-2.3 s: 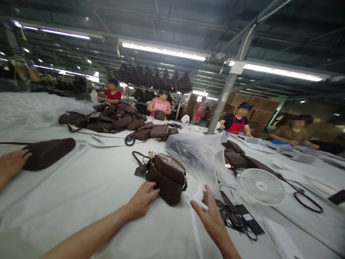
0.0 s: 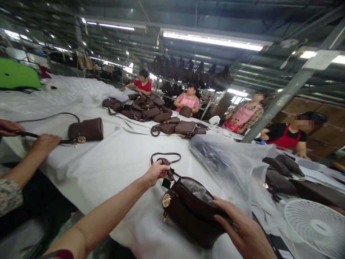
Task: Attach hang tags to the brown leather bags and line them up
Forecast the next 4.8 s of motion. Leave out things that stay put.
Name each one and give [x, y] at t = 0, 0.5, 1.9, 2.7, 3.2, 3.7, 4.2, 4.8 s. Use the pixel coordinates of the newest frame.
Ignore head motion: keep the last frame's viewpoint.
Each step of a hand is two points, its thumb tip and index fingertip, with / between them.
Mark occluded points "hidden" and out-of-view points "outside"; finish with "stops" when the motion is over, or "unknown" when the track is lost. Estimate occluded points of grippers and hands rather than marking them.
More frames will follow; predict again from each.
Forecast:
brown leather bag with strap: [194, 213] [192, 203] [192, 197] [184, 194] [185, 190] [183, 192] stops
left hand: [171, 168]/[170, 164] [192, 140]/[196, 149] [175, 128]/[174, 126] [169, 123]/[167, 122] [165, 118]/[164, 123] [177, 118]/[175, 123] [209, 126]/[207, 143] [194, 141]/[186, 144]
right hand: [216, 215]/[211, 202] [219, 172]/[217, 152] [244, 175]/[223, 165] [233, 211]/[247, 237] unknown

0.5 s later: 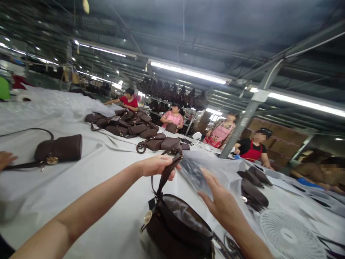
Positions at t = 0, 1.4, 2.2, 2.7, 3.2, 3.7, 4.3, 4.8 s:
brown leather bag with strap: [179, 230] [179, 222] [171, 220] [173, 214] [170, 218] [170, 219] [170, 218] [174, 218]
left hand: [176, 161]/[180, 169] [161, 148]/[160, 146] [156, 142]/[154, 142] [152, 138]/[151, 143] [163, 138]/[161, 143] [189, 148]/[190, 163] [178, 161]/[171, 163] [192, 169]/[189, 174]
right hand: [202, 191]/[199, 171] [224, 193]/[205, 183] [215, 234]/outside unknown

